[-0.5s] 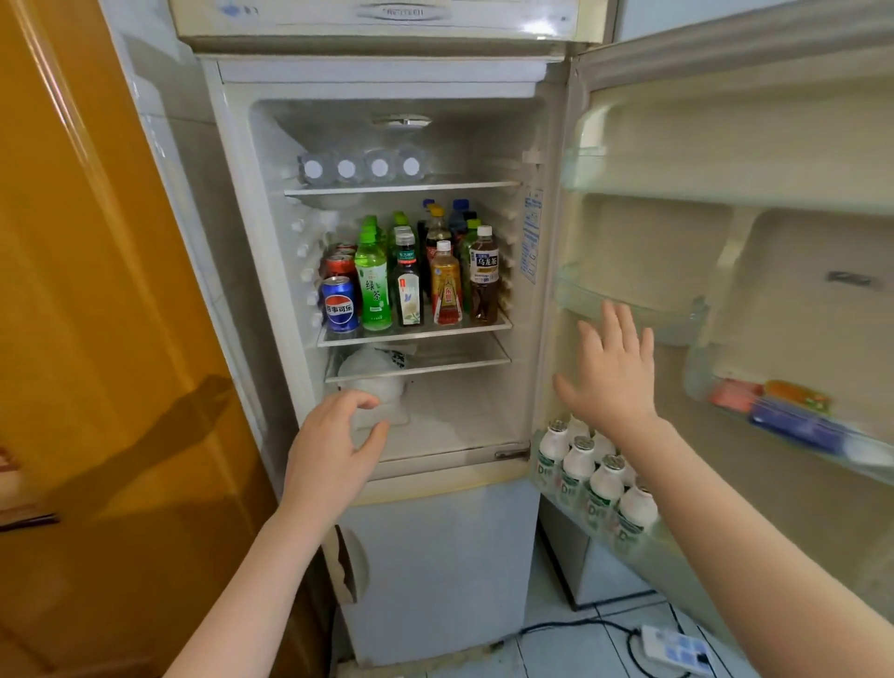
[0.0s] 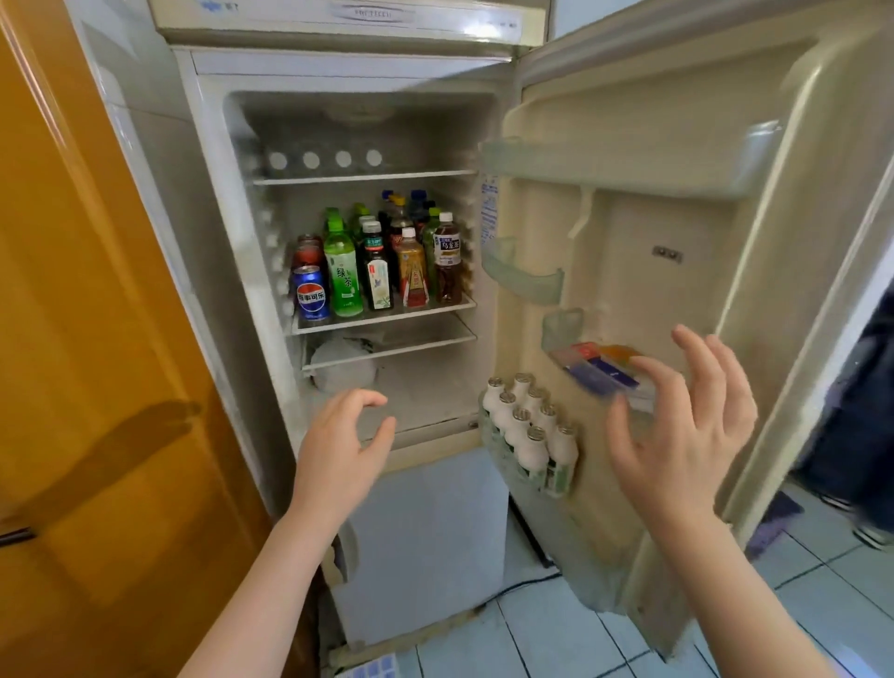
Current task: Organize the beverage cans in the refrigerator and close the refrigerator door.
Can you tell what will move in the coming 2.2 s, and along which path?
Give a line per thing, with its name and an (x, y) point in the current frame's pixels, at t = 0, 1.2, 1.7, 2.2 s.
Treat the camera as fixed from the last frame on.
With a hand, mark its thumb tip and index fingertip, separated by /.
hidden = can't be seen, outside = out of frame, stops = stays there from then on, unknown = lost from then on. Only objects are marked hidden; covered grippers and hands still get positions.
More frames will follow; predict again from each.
white upper refrigerator door: (657, 308) (389, 272) (386, 224) (388, 220)
left hand: (391, 416)/(388, 395) (346, 401)/(274, 356) (317, 316)/(228, 310) (311, 302)/(231, 293)
right hand: (634, 383)/(643, 361) (394, 348)/(392, 306) (382, 314)/(397, 272) (375, 307)/(386, 270)

